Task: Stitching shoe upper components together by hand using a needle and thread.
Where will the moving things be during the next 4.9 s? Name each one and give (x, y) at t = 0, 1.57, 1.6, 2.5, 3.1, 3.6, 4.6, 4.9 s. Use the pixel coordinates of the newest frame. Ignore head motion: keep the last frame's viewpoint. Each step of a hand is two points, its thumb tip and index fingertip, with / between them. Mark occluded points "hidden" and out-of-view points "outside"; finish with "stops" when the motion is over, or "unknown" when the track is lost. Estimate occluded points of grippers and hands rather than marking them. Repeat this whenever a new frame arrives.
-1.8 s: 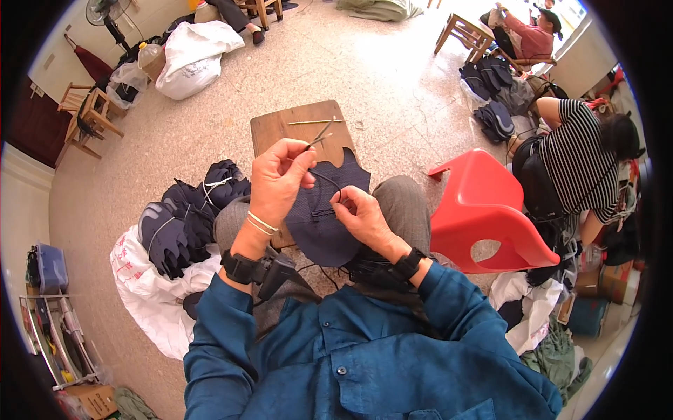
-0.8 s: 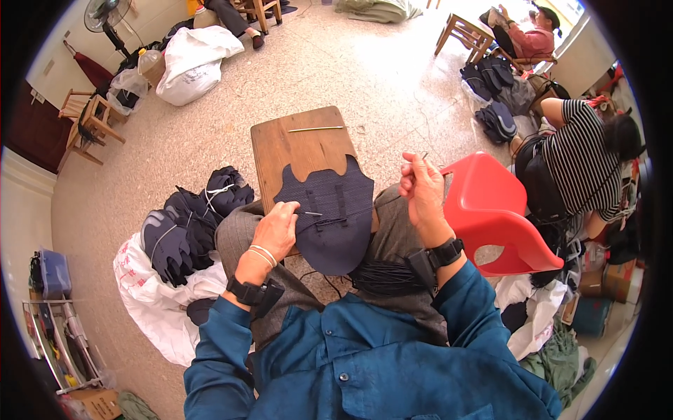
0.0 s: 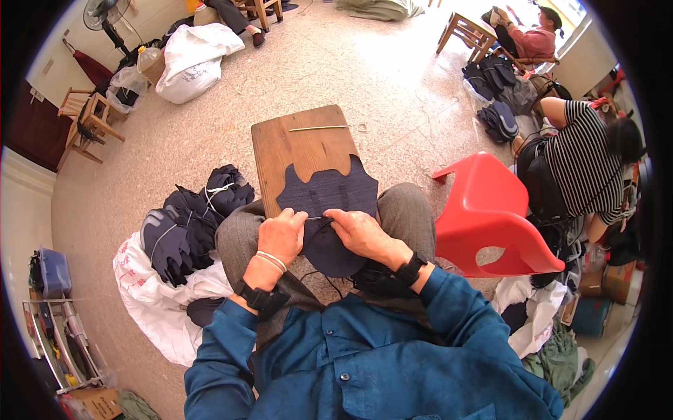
black shoelace with clear tips: (319, 220) (324, 219) (325, 219) (337, 218) stops
left hand: (303, 223)/(303, 217) (307, 216)/(305, 215) (307, 217)/(304, 215) (317, 213)/(316, 202) (338, 218)/(336, 208) stops
right hand: (335, 224)/(329, 212) (341, 218)/(336, 205) (344, 215)/(339, 202) (362, 209)/(363, 208) (357, 208)/(359, 208) (357, 207)/(359, 208) (361, 212)/(357, 210) (351, 212)/(346, 207)

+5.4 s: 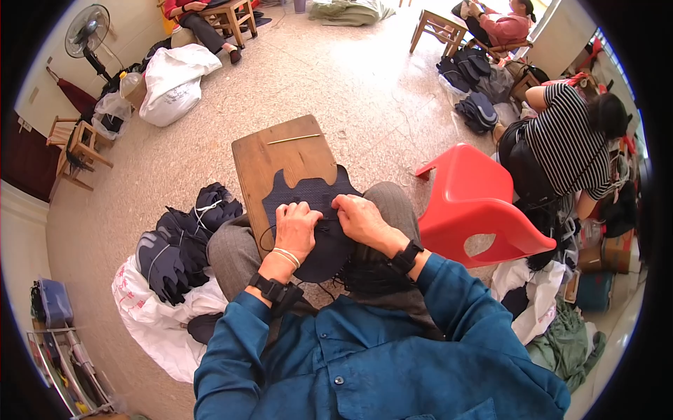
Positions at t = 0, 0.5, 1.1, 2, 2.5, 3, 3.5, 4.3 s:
black shoelace with clear tips: (325, 224) (312, 226) (306, 229) (310, 229) (297, 227) (300, 227) (301, 227) (322, 223)
left hand: (314, 221)/(319, 218) (283, 220)/(282, 218) (275, 238)/(273, 235) (297, 228)/(293, 230) (292, 230)/(288, 232) (296, 230)/(292, 229) stops
right hand: (342, 209)/(338, 205) (340, 212)/(337, 206) (334, 222)/(330, 206) (328, 213)/(324, 217) (311, 225)/(309, 223) (309, 223)/(307, 217) (308, 224)/(309, 220) (358, 205)/(364, 204)

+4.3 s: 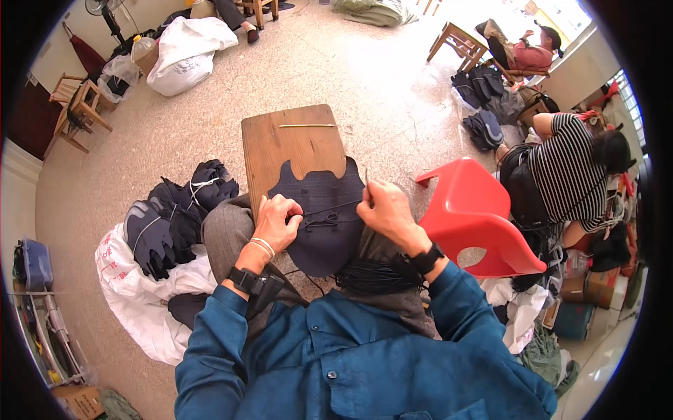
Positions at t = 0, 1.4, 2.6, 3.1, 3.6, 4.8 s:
left hand: (300, 217)/(296, 216) (310, 221)/(310, 215) (309, 205)/(308, 188) (332, 213)/(329, 203) (332, 210)/(331, 208) (326, 214)/(324, 207)
right hand: (365, 201)/(370, 201) (391, 193)/(388, 194) (348, 210)/(351, 206) (355, 208)/(355, 205) (346, 206)/(344, 202) (351, 205)/(353, 206)

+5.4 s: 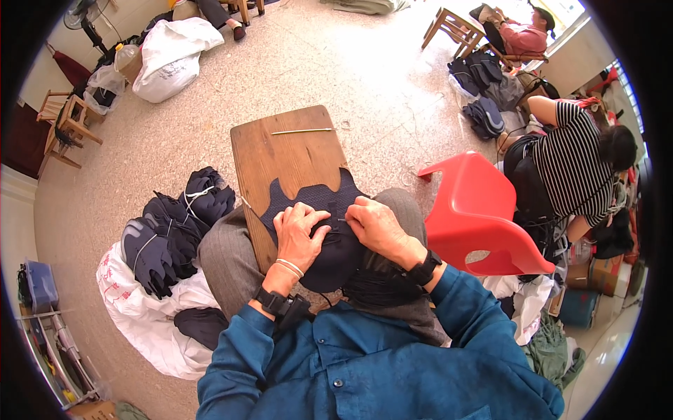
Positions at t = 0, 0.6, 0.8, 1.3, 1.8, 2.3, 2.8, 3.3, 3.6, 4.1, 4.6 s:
black shoelace with clear tips: (335, 227) (333, 224) (330, 222) (329, 229) (334, 227) (311, 232) (318, 246) (299, 236) (303, 237) (312, 243) (304, 242)
left hand: (328, 229)/(326, 217) (329, 230)/(326, 218) (328, 227)/(326, 217) (319, 223)/(322, 220) (324, 224)/(324, 221) (254, 235)/(252, 231) (314, 237)/(311, 226) (246, 197)/(237, 204) (246, 199)/(241, 195) (288, 237)/(293, 233) (281, 237)/(279, 229)
right hand: (350, 218)/(353, 218) (346, 221)/(344, 219) (340, 216)/(336, 214) (344, 215)/(341, 210) (344, 215)/(341, 210) (345, 214)/(342, 211) (319, 240)/(310, 224) (341, 218)/(336, 212) (342, 214)/(336, 203) (333, 223)/(325, 210) (323, 228)/(314, 220)

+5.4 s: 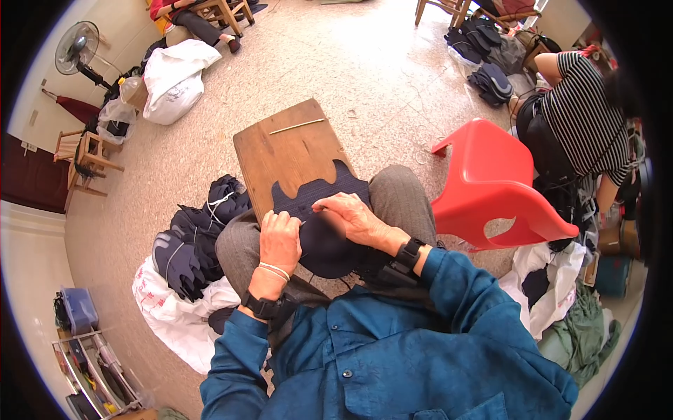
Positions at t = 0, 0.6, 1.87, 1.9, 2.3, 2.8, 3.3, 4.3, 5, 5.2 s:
black shoelace with clear tips: (306, 223) (319, 231) (320, 230) (320, 230) (317, 224) (315, 222) (330, 220) (326, 219) stops
left hand: (297, 226)/(298, 224) (305, 227)/(304, 227) (307, 225)/(305, 225) (308, 224)/(306, 224) (302, 225)/(299, 225) (305, 221)/(303, 220) (307, 226)/(302, 222) (307, 221)/(306, 222) stops
right hand: (325, 211)/(316, 206) (324, 213)/(315, 209) (324, 222)/(326, 214) (324, 223)/(326, 214) (326, 220)/(330, 212) (321, 221)/(321, 215) (363, 190)/(367, 180) (344, 194)/(348, 195) (340, 201)/(345, 201) (334, 205)/(335, 199)

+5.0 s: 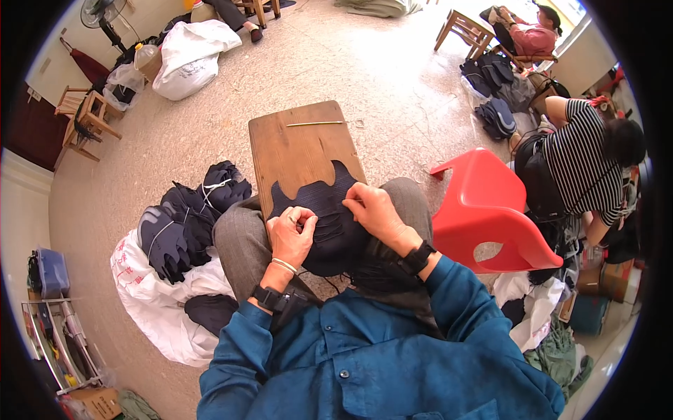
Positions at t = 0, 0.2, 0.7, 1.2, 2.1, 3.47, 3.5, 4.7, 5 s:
black shoelace with clear tips: (328, 220) (328, 218) (330, 218) (335, 211) (336, 209) (338, 207) (338, 207) (307, 200) (324, 214)
left hand: (313, 217)/(310, 219) (313, 215)/(311, 217) (316, 212)/(313, 214) (326, 208)/(321, 210) (331, 206)/(328, 202) (333, 212)/(333, 204) (333, 212)/(333, 204) (305, 201)/(301, 201) (303, 202)/(302, 200)

